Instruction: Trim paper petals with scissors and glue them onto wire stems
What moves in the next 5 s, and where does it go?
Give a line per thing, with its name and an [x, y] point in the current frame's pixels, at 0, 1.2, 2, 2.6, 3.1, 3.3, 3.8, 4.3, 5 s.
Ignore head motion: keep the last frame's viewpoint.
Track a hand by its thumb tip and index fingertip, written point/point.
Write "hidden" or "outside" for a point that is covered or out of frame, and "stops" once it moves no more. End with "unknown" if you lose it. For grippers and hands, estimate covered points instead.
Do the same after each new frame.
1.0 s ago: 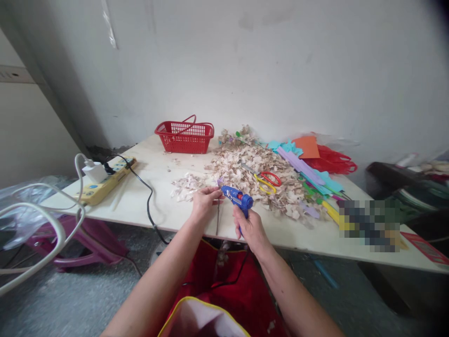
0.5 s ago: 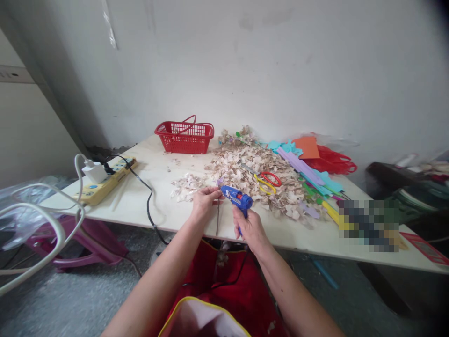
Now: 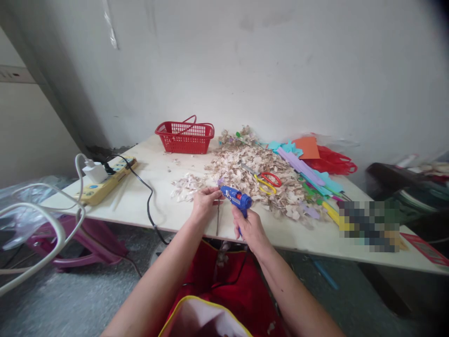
blue hot glue gun: [239, 200] [250, 200] [254, 170] [250, 165] [253, 168] [253, 168] [258, 168] [255, 168] [251, 169]
wire stem with lilac paper flower: [218, 204] [218, 204] [222, 201] [225, 199] [226, 201] [226, 201] [226, 199] stops
left hand: [223, 192]/[221, 191] [223, 190]/[220, 191] [232, 188]/[230, 189] stops
right hand: [233, 207]/[231, 217] [242, 207]/[238, 215] [243, 178]/[246, 180] [243, 176]/[244, 177] [242, 180]/[245, 178] [242, 181]/[245, 179] [249, 178]/[248, 175] [244, 180]/[245, 177] [242, 180]/[242, 185]

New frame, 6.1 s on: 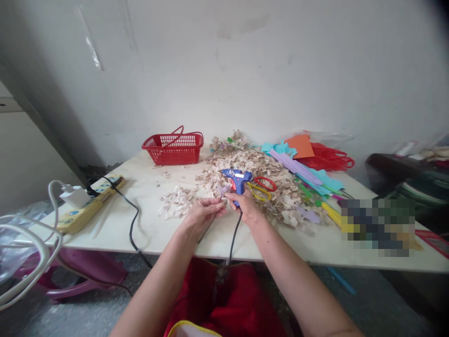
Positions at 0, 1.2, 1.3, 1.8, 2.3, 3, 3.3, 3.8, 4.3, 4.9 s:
wire stem with lilac paper flower: [213, 213] [213, 212] [213, 212] [213, 212] [213, 211] [212, 211] [212, 211] [212, 208] [210, 205] [207, 206]
left hand: [222, 207]/[221, 202] [221, 205]/[218, 194] [221, 205]/[219, 194] [222, 206]/[220, 196] [221, 206]/[220, 196] [220, 204]/[219, 195] [219, 205]/[219, 196] [218, 202]/[216, 195] [216, 200]/[212, 200] [214, 200]/[210, 200]
right hand: [227, 193]/[233, 191] [226, 192]/[231, 187] [226, 192]/[230, 185] [226, 193]/[231, 186] [226, 193]/[231, 187] [230, 189]/[232, 184] [232, 187]/[235, 183] [236, 185]/[237, 185] stops

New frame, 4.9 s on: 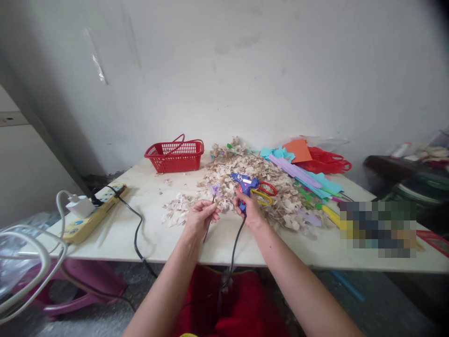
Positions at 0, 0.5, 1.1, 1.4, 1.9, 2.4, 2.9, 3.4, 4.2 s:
blue hot glue gun: [246, 184] [244, 185] [240, 185] [232, 189] [190, 201] [146, 198] [146, 197] [144, 204] [144, 204]
wire stem with lilac paper flower: [210, 212] [205, 207] [201, 206] [179, 205] [131, 203] [107, 207] [126, 215] [120, 234] [134, 240]
left hand: [217, 205]/[213, 206] [209, 201]/[207, 203] [205, 199]/[203, 201] [181, 198]/[179, 199] [132, 194]/[130, 197] [110, 199]/[107, 201] [128, 205]/[126, 206] [126, 226]/[124, 225] [137, 232]/[137, 229]
right hand: [237, 191]/[237, 195] [243, 186]/[236, 193] [243, 189]/[233, 194] [231, 202]/[228, 199] [202, 214]/[201, 200] [160, 208]/[157, 199] [147, 208]/[149, 200] [176, 196]/[172, 194] [173, 213]/[169, 214]

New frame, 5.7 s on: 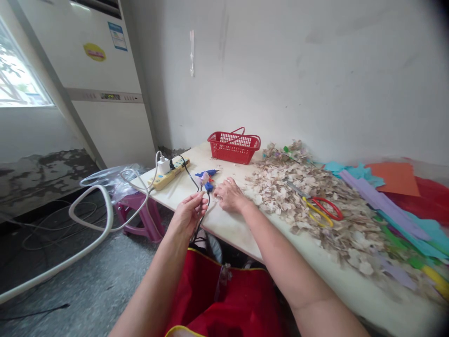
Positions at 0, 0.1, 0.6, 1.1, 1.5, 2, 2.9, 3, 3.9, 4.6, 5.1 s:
wire stem with lilac paper flower: [201, 202] [200, 202] [202, 201] [202, 199] [204, 198] [209, 198] [214, 196] [214, 196] [213, 196] [212, 192] [213, 192]
small pale paper petal: hidden hidden [221, 188] [224, 188] [220, 188] [225, 186] [230, 183] [230, 183] [230, 184] [222, 187] [224, 183]
left hand: [203, 197]/[204, 193] [204, 197]/[204, 193] [204, 197]/[205, 192] [204, 194]/[205, 192] [206, 193]/[206, 192] [211, 195]/[211, 192] [216, 193]/[215, 192] [216, 193]/[216, 193] [216, 193]/[215, 192] [215, 184]/[213, 182] [220, 185]/[219, 185]
right hand: [220, 199]/[215, 198] [220, 199]/[217, 198] [220, 192]/[217, 187] [225, 186]/[226, 184] [224, 188]/[224, 186] [226, 187]/[225, 184] [232, 180]/[233, 178] [232, 180]/[234, 178] [235, 178]/[235, 174] [225, 188]/[223, 182] [228, 189]/[223, 182]

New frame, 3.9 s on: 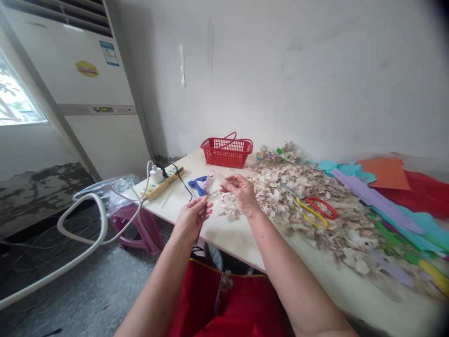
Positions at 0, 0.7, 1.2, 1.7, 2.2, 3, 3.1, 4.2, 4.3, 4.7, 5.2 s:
wire stem with lilac paper flower: [204, 203] [203, 199] [204, 199] [207, 200] [210, 203] [212, 208] [212, 207] [213, 197] [212, 193] [218, 200] [211, 196]
small pale paper petal: [220, 190] [213, 194] [215, 189] [222, 189] [221, 190] [223, 186] [223, 186] [234, 176] [235, 177] [231, 182] [225, 187]
left hand: [207, 200]/[206, 199] [205, 191]/[204, 189] [210, 191]/[209, 191] [210, 196]/[211, 195] [214, 200]/[215, 198] [220, 203]/[219, 203] [220, 202]/[219, 203] [217, 194]/[216, 199] [214, 196]/[212, 196] [216, 206]/[213, 200] [212, 195]/[213, 200]
right hand: [224, 183]/[225, 180] [215, 194]/[214, 188] [219, 195]/[213, 189] [223, 186]/[222, 186] [223, 187]/[223, 187] [225, 184]/[225, 183] [225, 184]/[224, 184] [234, 177]/[234, 176] [236, 176]/[234, 179] [229, 181]/[228, 187] [227, 182]/[227, 191]

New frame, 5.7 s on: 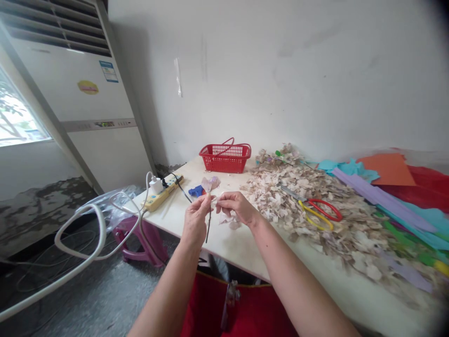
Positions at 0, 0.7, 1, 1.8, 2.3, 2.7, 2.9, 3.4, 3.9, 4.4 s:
small pale paper petal: [215, 201] [213, 198] [212, 191] [208, 187] [208, 186] [208, 186] [207, 186] [205, 186] [205, 187] hidden
right hand: [219, 203]/[218, 209] [212, 209]/[213, 213] stops

